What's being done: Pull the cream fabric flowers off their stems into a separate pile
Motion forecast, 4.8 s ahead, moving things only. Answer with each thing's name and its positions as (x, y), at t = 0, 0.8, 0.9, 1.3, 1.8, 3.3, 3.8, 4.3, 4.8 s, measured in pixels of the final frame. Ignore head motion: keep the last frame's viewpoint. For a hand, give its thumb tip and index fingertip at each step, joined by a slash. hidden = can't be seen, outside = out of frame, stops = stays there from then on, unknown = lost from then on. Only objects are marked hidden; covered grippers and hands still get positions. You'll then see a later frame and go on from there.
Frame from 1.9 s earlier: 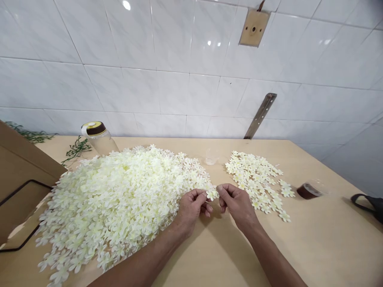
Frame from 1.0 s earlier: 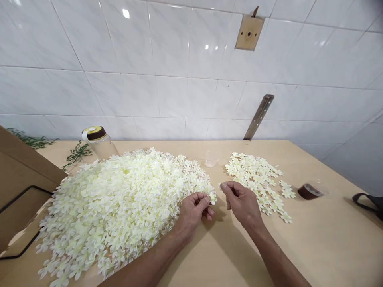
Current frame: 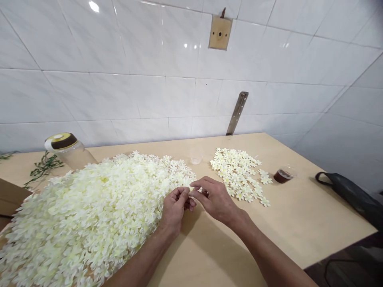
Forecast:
right hand: (194, 192)/(189, 189) (193, 189)/(190, 189) (193, 189)/(190, 190) (191, 189)/(190, 190) (194, 188)/(193, 193) (196, 183)/(198, 192) (224, 166)/(227, 168) (212, 169)/(211, 177) (201, 182)/(199, 182)

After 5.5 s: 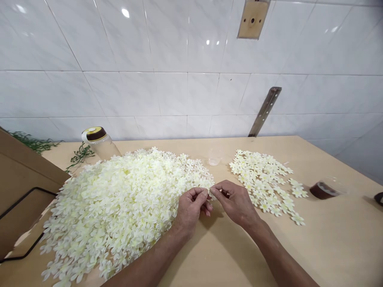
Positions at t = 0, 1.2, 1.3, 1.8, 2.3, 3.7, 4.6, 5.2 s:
single cream fabric flower: hidden hidden hidden hidden hidden hidden (216, 189) (224, 184)
left hand: (209, 191)/(210, 197) (208, 190)/(210, 198) (209, 191)/(210, 198) (210, 193)/(210, 198) (208, 196)/(209, 201) (206, 192)/(204, 195) (205, 191)/(202, 194) (209, 198)/(208, 202)
right hand: (214, 190)/(212, 195) (214, 192)/(210, 197) (215, 192)/(211, 196) (214, 193)/(212, 199) (213, 194)/(209, 198) (213, 191)/(213, 192) (221, 184)/(222, 191) (228, 180)/(228, 178)

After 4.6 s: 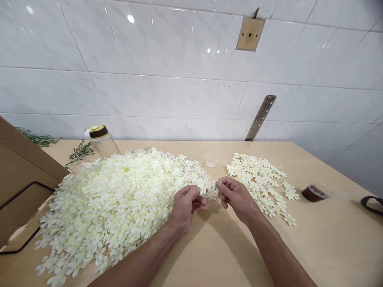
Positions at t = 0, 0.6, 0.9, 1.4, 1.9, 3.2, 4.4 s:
single cream fabric flower: (213, 188) (220, 183) (217, 186) hidden hidden hidden hidden
left hand: (202, 189)/(200, 193) (206, 196)/(205, 200) (204, 193)/(204, 198) (206, 191)/(205, 197) stops
right hand: (218, 183)/(219, 190) (224, 179)/(225, 178) (222, 180)/(223, 183) (212, 188)/(209, 184) (210, 187)/(209, 190) (209, 192)/(207, 193) (212, 184)/(214, 194)

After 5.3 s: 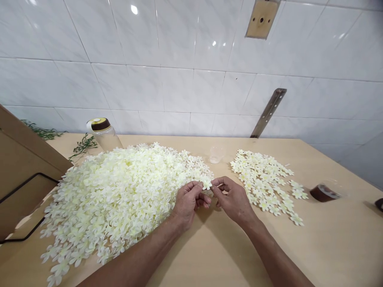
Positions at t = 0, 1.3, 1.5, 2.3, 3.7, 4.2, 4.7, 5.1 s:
right hand: (213, 186)/(214, 186) (221, 178)/(220, 186) (216, 182)/(216, 180) (214, 188)/(211, 192) (217, 184)/(214, 185) (214, 188)/(210, 191) stops

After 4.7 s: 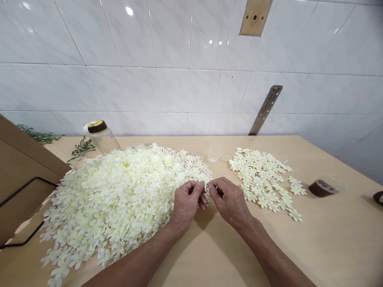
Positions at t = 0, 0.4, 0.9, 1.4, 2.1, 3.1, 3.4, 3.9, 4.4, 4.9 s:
single cream fabric flower: hidden hidden hidden hidden (214, 182) (225, 219) (223, 218) (215, 189) hidden hidden
right hand: (213, 186)/(210, 190) (210, 187)/(207, 189) (212, 187)/(208, 192) (213, 186)/(211, 191) (215, 183)/(216, 189) (222, 196)/(227, 203) (230, 221)/(230, 217) (221, 191)/(220, 195) (211, 187)/(212, 195) (216, 182)/(218, 192)

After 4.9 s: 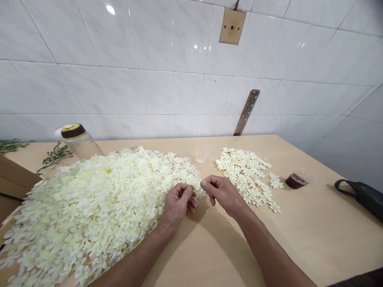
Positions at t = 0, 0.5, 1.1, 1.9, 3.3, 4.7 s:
left hand: (195, 187)/(194, 194) (190, 183)/(193, 191) (189, 182)/(192, 190) (195, 187)/(194, 193) (191, 188)/(192, 184) (185, 181)/(184, 187)
right hand: (202, 183)/(205, 192) (198, 186)/(201, 198) (197, 187)/(203, 199) (196, 187)/(201, 203) (201, 182)/(207, 196) (203, 180)/(210, 193)

